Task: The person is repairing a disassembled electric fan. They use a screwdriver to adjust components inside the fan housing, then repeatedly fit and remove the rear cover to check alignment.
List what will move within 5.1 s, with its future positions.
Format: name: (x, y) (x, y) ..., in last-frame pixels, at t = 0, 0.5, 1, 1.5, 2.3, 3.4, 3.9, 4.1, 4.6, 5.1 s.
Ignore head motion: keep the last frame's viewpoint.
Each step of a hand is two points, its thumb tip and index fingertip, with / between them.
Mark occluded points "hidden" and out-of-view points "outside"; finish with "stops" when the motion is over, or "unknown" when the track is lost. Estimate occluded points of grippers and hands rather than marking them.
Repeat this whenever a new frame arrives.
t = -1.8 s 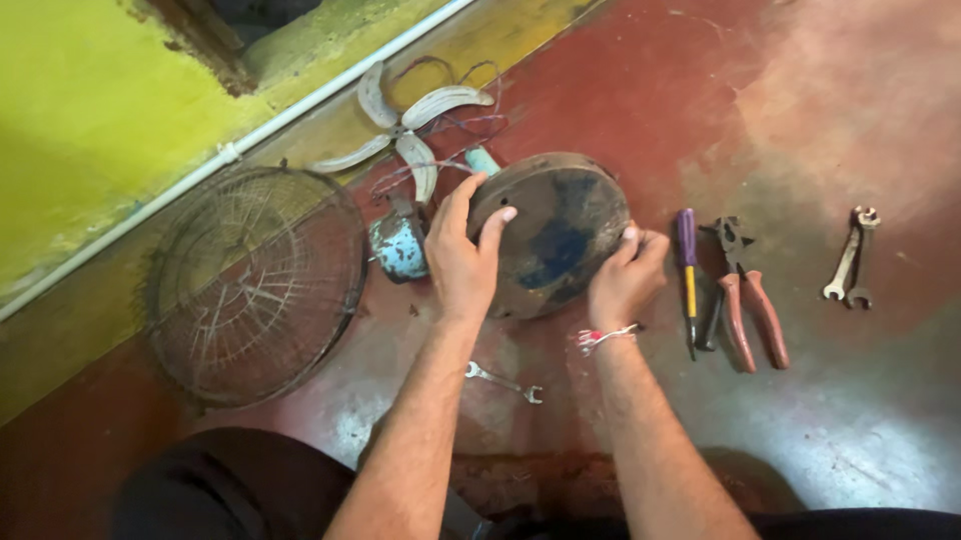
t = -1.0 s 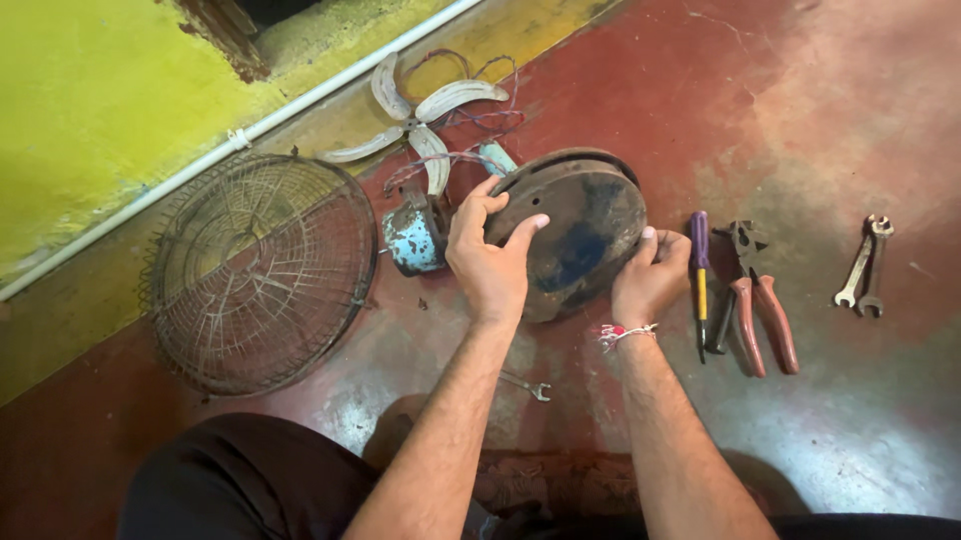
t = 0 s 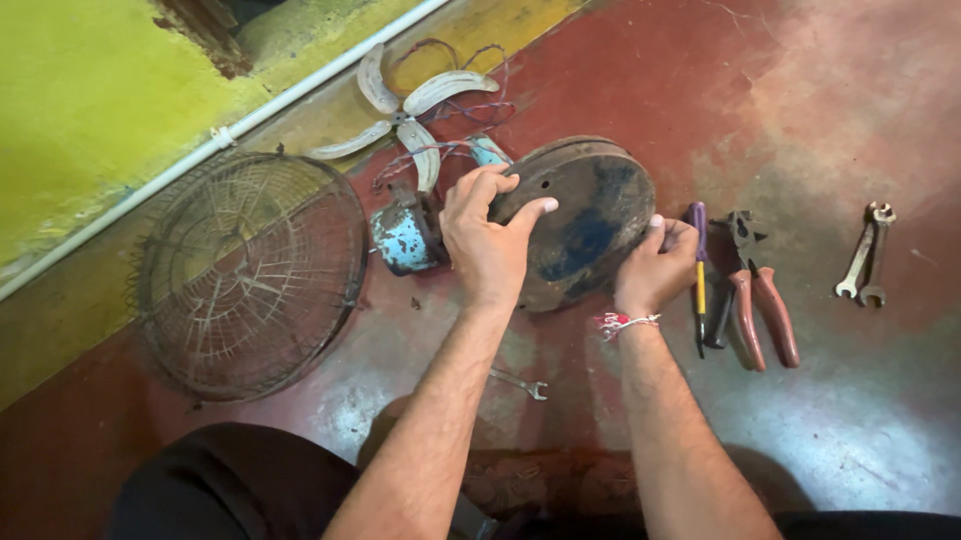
left hand: (553, 204)/(512, 186) (548, 202)/(506, 164) (534, 207)/(494, 173) (528, 209)/(486, 173) (524, 216)/(486, 173) stops
right hand: (659, 216)/(660, 226) (659, 214)/(658, 224) (659, 205)/(659, 214) (568, 206)/(571, 194) (534, 204)/(544, 199) (532, 204)/(539, 194) (534, 204)/(540, 200) stops

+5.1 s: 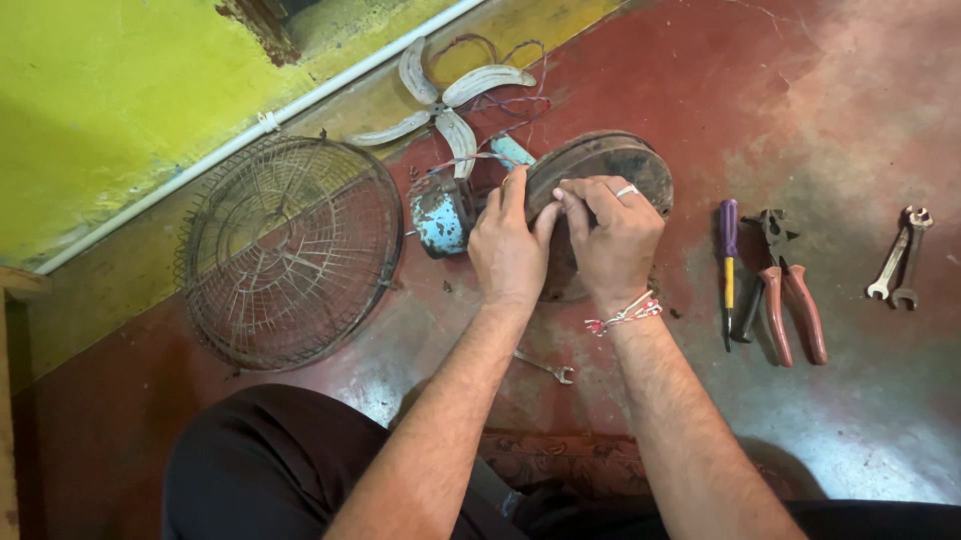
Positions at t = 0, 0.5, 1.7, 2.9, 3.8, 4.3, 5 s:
round rusty metal cover plate: (599, 218) (597, 214) (576, 219) (573, 218) (587, 233) stops
fan body with chipped blue motor: (446, 216) (444, 217) (428, 222) (427, 221) (434, 232) stops
green and yellow screwdriver: (671, 347) (671, 347) hidden hidden (653, 356) (565, 311) (527, 297)
left hand: (557, 204)/(519, 164) (549, 207)/(518, 161) (511, 210)/(505, 166) (545, 212)/(507, 164) stops
right hand: (563, 190)/(571, 188) (561, 186)/(569, 191) (544, 188)/(558, 192) (551, 187)/(555, 186) (657, 343)/(676, 332) (628, 284)/(627, 252) (608, 274)/(599, 242)

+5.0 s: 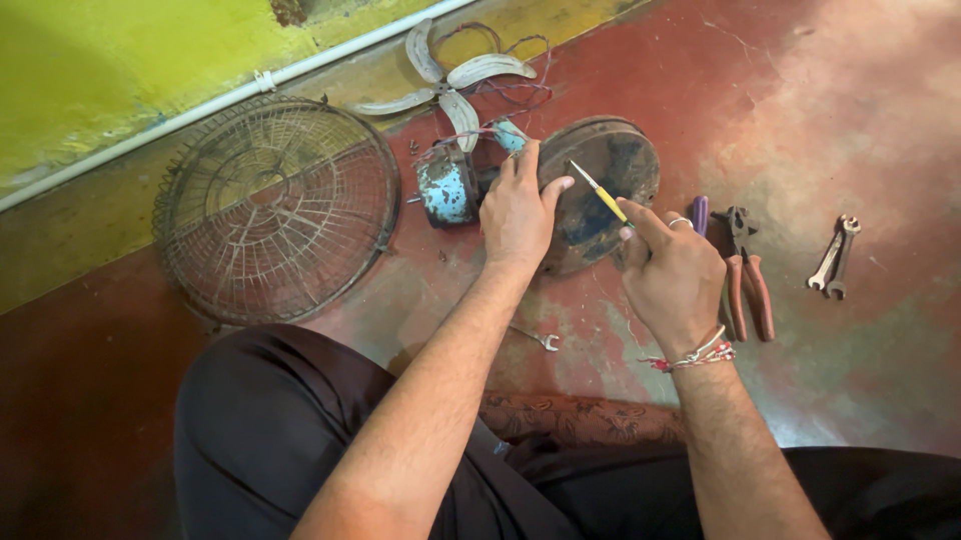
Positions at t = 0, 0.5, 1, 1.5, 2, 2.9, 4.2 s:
round rusty metal cover plate: (595, 199) (594, 199) (592, 202) (592, 200) (592, 200) (565, 207) (560, 219)
green and yellow screwdriver: (614, 206) (614, 206) (619, 201) (614, 206) (613, 204) hidden (654, 309)
left hand: (571, 178)/(533, 141) (570, 179)/(532, 141) (571, 182)/(533, 141) (572, 183)/(534, 141) (570, 182)/(533, 142) (516, 201)/(485, 176) (416, 246)/(416, 266)
right hand: (628, 230)/(622, 202) (627, 226)/(620, 200) (618, 224)/(636, 198) (630, 210)/(615, 229) (622, 214)/(631, 215) (627, 214)/(645, 199) (620, 225)/(633, 192)

